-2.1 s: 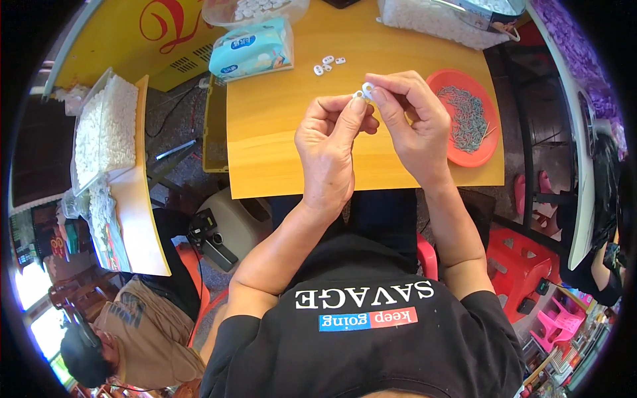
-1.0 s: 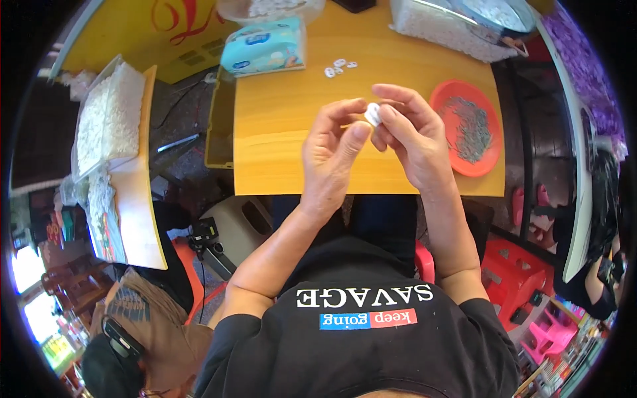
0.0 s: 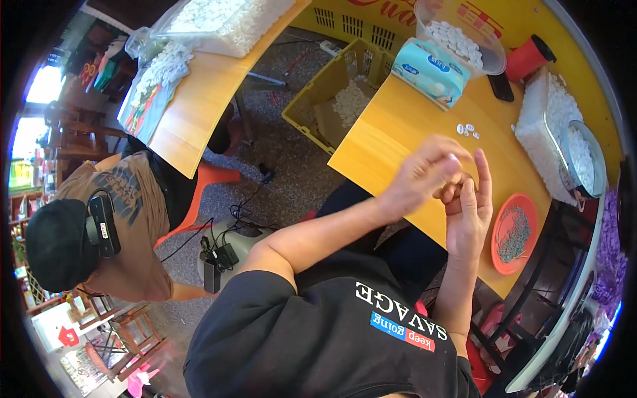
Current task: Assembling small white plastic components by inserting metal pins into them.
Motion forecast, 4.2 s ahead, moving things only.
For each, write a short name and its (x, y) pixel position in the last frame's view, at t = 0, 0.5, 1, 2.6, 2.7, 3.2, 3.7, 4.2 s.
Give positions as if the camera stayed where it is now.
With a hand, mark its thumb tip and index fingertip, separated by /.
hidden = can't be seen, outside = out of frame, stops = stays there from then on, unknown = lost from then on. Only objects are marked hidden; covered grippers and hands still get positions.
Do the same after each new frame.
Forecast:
small white two-hole plastic insert: (467, 133) (467, 133) hidden (460, 200) (459, 200) (455, 204) (457, 204) (459, 198)
left hand: (452, 157)/(460, 156) (363, 68)/(350, 51) (451, 162)/(457, 155) (463, 198)/(464, 197) (462, 200)/(464, 198) (456, 206)/(459, 204) (457, 204)/(460, 202) (461, 199)/(463, 196)
right hand: (469, 184)/(478, 155) (487, 189)/(485, 177) (465, 132)/(464, 131) (495, 221)/(498, 219) (502, 225)/(505, 223) (507, 218)/(509, 217) (506, 217)/(510, 218) (522, 227)/(524, 224)

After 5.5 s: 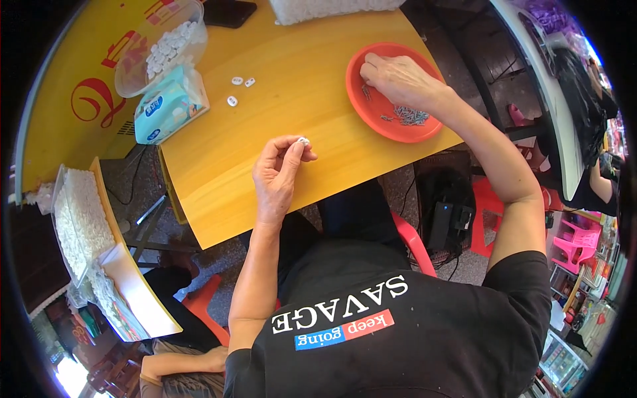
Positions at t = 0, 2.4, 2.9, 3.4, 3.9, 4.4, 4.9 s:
right hand: (376, 80)/(375, 74) (377, 101)/(377, 98) (397, 85)/(398, 79) (376, 87)/(375, 84) (375, 90)/(376, 86) (385, 95)/(385, 91) (382, 92)/(385, 87)

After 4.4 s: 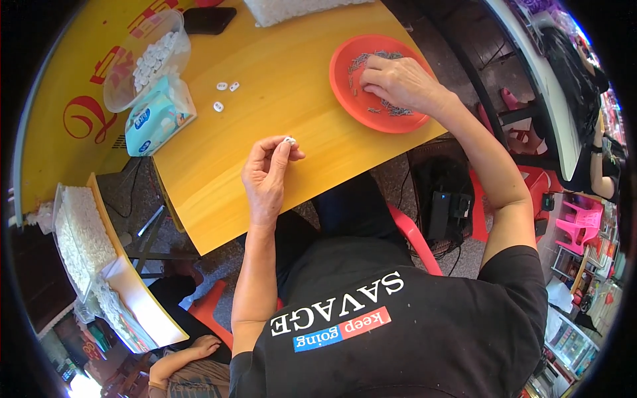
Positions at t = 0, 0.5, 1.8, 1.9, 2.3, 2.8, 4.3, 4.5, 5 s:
small white two-hole plastic insert: (290, 139) (290, 138) (289, 139) (290, 139) (290, 139) (285, 127) (269, 135) (272, 136) (265, 132)
right hand: (370, 87)/(370, 84) (367, 84)/(370, 80) (364, 80)/(363, 76) (362, 85)/(362, 82) (367, 82)/(371, 81) (351, 84)/(339, 75) (281, 125)/(282, 129) (282, 129)/(286, 131) (286, 121)/(278, 122)

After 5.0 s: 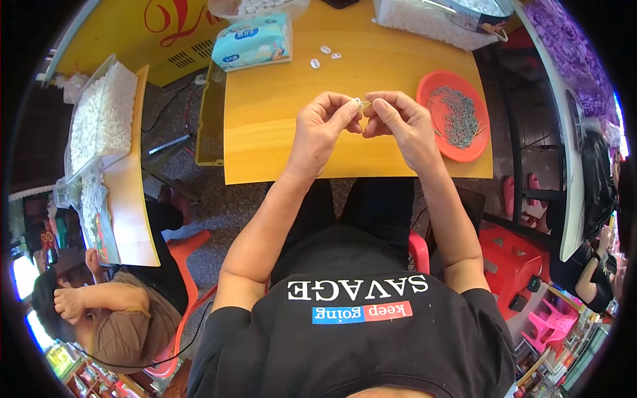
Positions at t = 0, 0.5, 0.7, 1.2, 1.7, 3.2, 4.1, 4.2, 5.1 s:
small white two-hole plastic insert: (357, 101) (364, 104) (365, 107) (360, 108) (355, 101) (301, 102) (311, 94) (312, 93) (333, 92)
white oval plastic cap: (315, 64) (315, 64) (315, 64) (315, 64) (315, 64) (310, 63) (333, 81) (333, 80) (341, 86)
thin metal pin: (365, 103) (370, 106) (370, 108) (366, 104) (362, 100) (306, 99) (316, 91) (318, 90) hidden
left hand: (356, 104)/(357, 106) (363, 106)/(362, 109) (365, 108)/(363, 111) (360, 111)/(357, 114) (353, 102)/(353, 106) (300, 103)/(302, 104) (309, 96)/(310, 96) (309, 95)/(311, 97) (333, 93)/(332, 95)
right hand: (380, 101)/(368, 100) (376, 106)/(375, 105) (378, 106)/(376, 109) (370, 108)/(368, 112) (375, 97)/(369, 99) (311, 62)/(315, 56) (335, 82)/(333, 75) (336, 81)/(333, 75) (350, 88)/(343, 79)

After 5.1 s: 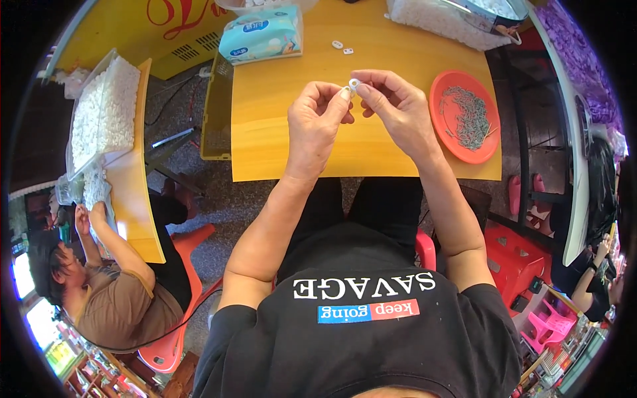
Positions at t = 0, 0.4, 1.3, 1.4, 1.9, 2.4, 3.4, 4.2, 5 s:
white oval plastic cap: (354, 84) (354, 83) (355, 103) (353, 102) (234, 93) hidden hidden hidden hidden
left hand: (346, 91)/(345, 93) (348, 90)/(349, 92) (356, 104)/(377, 103) (359, 106)/(377, 104) (247, 89)/(250, 74) (232, 90)/(237, 73) (375, 134)/(387, 125) (383, 126)/(393, 122) (374, 93)/(376, 92)
right hand: (364, 86)/(356, 76) (362, 87)/(355, 77) (372, 108)/(367, 65) (376, 109)/(369, 64) (357, 111)/(353, 80) (402, 105)/(393, 97) (448, 101)/(449, 98) (446, 95)/(443, 86) (384, 92)/(381, 89)

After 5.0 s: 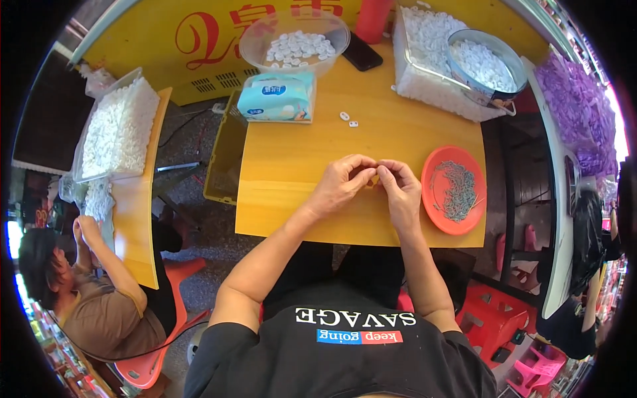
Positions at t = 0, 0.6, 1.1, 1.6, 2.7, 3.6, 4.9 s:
small white two-hole plastic insert: (353, 123) (353, 123) (357, 129) (360, 134) (364, 139) hidden (386, 181)
thin metal pin: (376, 166) (367, 162) (357, 162) (353, 154) (371, 183) (387, 167) (388, 171)
left hand: (373, 170)/(375, 168) (363, 167)/(366, 165) (351, 161)/(353, 159) (348, 154)/(349, 153) (351, 134)/(365, 128) (371, 152)/(370, 149) (383, 171)/(383, 169)
right hand: (382, 168)/(380, 165) (373, 166)/(370, 162) (355, 127)/(357, 122) (366, 131)/(366, 128) (376, 187)/(374, 184) (391, 173)/(388, 170) (397, 166)/(393, 164)

